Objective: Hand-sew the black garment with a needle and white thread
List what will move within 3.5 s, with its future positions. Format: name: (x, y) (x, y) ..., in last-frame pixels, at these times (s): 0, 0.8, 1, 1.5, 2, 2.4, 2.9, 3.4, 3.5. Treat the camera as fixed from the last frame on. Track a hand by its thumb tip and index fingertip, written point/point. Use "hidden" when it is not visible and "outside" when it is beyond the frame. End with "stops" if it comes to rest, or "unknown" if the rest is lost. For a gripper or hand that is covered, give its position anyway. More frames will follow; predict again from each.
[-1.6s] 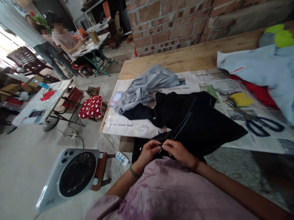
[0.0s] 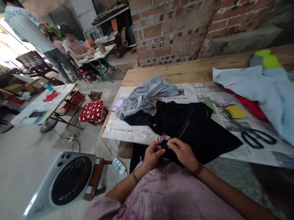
black garment: (191, 130) (189, 130) (190, 130) (186, 132) (186, 132) (185, 133) (185, 133) (184, 135) (185, 136)
needle with white thread: (166, 144) (162, 149) (162, 149) (159, 151) (159, 152) (160, 150) (159, 150) (159, 145) (158, 146)
left hand: (166, 150)/(162, 142) (166, 153)/(163, 145) (166, 153)/(162, 145) (164, 154)/(160, 145) (163, 156)/(160, 145) (162, 154)/(160, 145) (163, 151)/(161, 151) (160, 151)/(160, 150) (159, 150)/(159, 149)
right hand: (169, 143)/(168, 146) (167, 153)/(162, 154) (167, 153)/(162, 154) (164, 154)/(160, 155) (164, 155)/(159, 156) (164, 151)/(161, 151) (164, 153)/(158, 154) (163, 145)/(161, 144) (162, 146)/(160, 146)

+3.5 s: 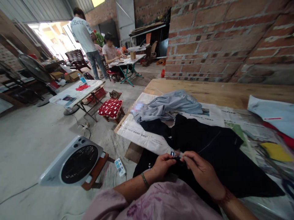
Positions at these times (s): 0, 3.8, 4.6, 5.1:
needle with white thread: (180, 156) (249, 121) (237, 141) (229, 154)
left hand: (178, 161)/(176, 160) (169, 160)/(170, 152) (165, 157)/(165, 149) (165, 156)/(166, 150)
right hand: (185, 157)/(182, 156) (255, 117)/(255, 111) unknown

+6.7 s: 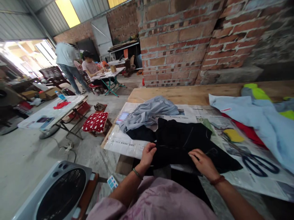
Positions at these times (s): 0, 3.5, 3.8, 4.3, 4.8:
needle with white thread: (189, 154) (189, 173) (161, 163) (163, 154) (164, 164)
left hand: (156, 148)/(155, 145) (159, 152)/(158, 150) (159, 154)/(158, 153) (159, 151)/(158, 150) (155, 133)/(154, 130)
right hand: (190, 154)/(188, 154) (188, 174)/(188, 176) (162, 164)/(162, 167) (165, 153)/(163, 154) (164, 165)/(164, 167)

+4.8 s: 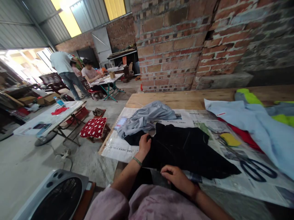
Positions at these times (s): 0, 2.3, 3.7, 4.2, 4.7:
needle with white thread: (161, 172) (160, 155) (147, 159) (158, 179) (174, 176)
large blue-handled scissors: (246, 164) hidden (160, 159) (219, 163) (245, 162)
left hand: (152, 139)/(151, 136) (162, 158)/(162, 159) (148, 160)/(148, 161) (158, 178)/(158, 180) (173, 176)/(174, 177)

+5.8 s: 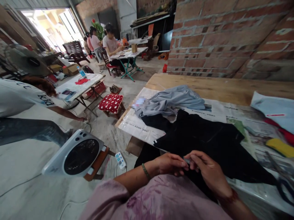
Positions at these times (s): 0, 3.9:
needle with white thread: (187, 161) (224, 154)
left hand: (186, 164)/(186, 164) (176, 155)/(175, 154)

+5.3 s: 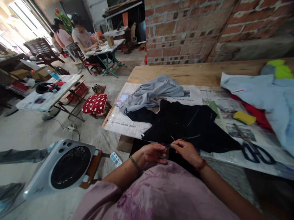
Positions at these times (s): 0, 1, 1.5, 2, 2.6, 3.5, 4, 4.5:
needle with white thread: (173, 139) (169, 144) (169, 148) (173, 146) (172, 145) (172, 148) (170, 148) (176, 148)
left hand: (164, 148)/(165, 148) (165, 151)/(165, 153) (166, 154)/(165, 156) (163, 154)/(162, 158) (166, 154)/(168, 155) (167, 148)/(166, 148) (168, 148)/(167, 148) (166, 145)/(162, 139)
right hand: (171, 144)/(171, 147) (170, 148)/(170, 152) (171, 149)/(172, 154) (172, 149)/(173, 154) (172, 148)/(173, 153) (173, 149)/(174, 153) (171, 151)/(173, 156) (178, 149)/(181, 156)

